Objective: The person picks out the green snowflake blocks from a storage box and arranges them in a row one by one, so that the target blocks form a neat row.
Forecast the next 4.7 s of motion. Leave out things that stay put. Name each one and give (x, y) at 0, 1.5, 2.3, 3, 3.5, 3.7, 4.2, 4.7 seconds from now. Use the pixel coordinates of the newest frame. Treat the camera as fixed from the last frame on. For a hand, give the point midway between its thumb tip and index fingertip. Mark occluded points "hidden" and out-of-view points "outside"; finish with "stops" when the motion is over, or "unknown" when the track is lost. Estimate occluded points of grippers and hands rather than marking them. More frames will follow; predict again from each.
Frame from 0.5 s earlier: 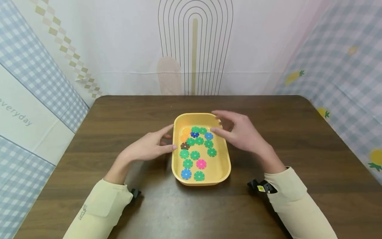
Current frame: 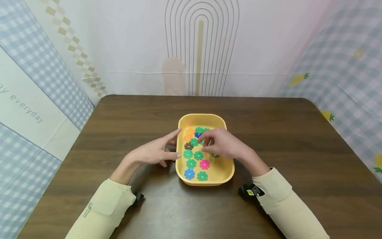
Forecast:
yellow plastic storage box: (205, 149) (205, 149) (205, 149) (207, 152) (202, 152) (200, 153) (196, 153) (196, 152)
green snowflake block: (198, 155) (200, 157) (198, 157) (200, 144) (210, 138) (215, 133) (222, 127) (225, 128)
left hand: (182, 141) (184, 144) (185, 145) (184, 147) (180, 147) (178, 147) (174, 147) (174, 147)
right hand: (201, 148) (201, 158) (199, 157) (202, 144) (214, 136) (217, 133) (225, 127) (228, 128)

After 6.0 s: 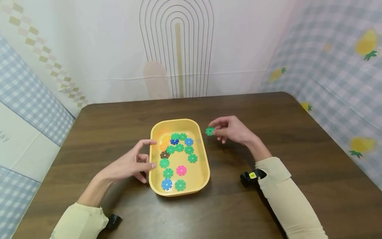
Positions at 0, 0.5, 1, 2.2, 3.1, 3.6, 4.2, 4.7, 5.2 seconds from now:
yellow plastic storage box: (178, 157) (178, 157) (178, 157) (177, 157) (171, 159) stops
green snowflake block: (210, 131) (210, 134) (209, 136) (207, 141) (206, 142) stops
left hand: (158, 154) (157, 154) (156, 153) (155, 155) (148, 157) stops
right hand: (212, 130) (212, 133) (211, 134) (208, 139) (208, 140) (207, 142) (207, 138) (184, 141) (164, 160)

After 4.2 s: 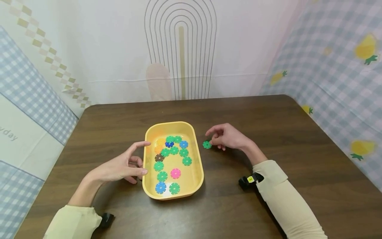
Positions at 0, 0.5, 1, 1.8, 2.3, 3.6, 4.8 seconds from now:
green snowflake block: (162, 177) (162, 177) (162, 177) (162, 177) (161, 175) (160, 176) (157, 162)
right hand: (209, 140) (187, 142) (167, 161) (164, 173) (164, 174) (163, 175) (163, 160)

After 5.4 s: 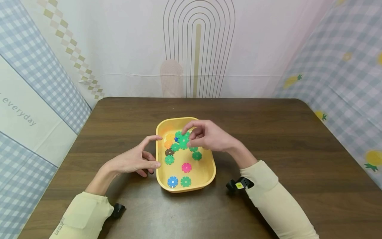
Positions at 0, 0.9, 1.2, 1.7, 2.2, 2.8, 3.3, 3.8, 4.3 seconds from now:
green snowflake block: (184, 141) (224, 130) (225, 130) (228, 133) (227, 140) (227, 142) stops
right hand: (187, 140) (226, 130) (228, 131) (230, 133) (230, 140) (229, 142) (230, 142) (230, 142) (230, 138)

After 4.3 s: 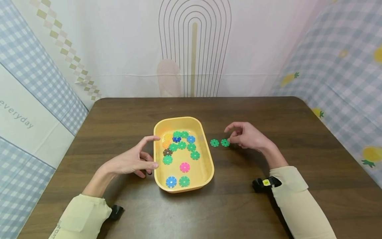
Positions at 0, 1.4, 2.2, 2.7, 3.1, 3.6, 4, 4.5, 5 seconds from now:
green snowflake block: (184, 181) (184, 181) (184, 181) (181, 179) (181, 179) (179, 180) (176, 173) (178, 161) (199, 142)
right hand: (228, 137) (185, 168) (185, 178) (183, 179) (184, 180) (180, 179) (178, 173) (180, 160) (203, 142)

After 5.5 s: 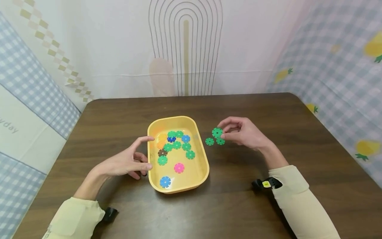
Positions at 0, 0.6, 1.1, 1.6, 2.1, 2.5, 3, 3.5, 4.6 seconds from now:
green snowflake block: (217, 133) (226, 133) (230, 134) (231, 137) (231, 139) (230, 140) (231, 140) (231, 141) hidden
right hand: (221, 133) (230, 134) (233, 134) (234, 137) (234, 139) (233, 139) (234, 140) (235, 139) (206, 135)

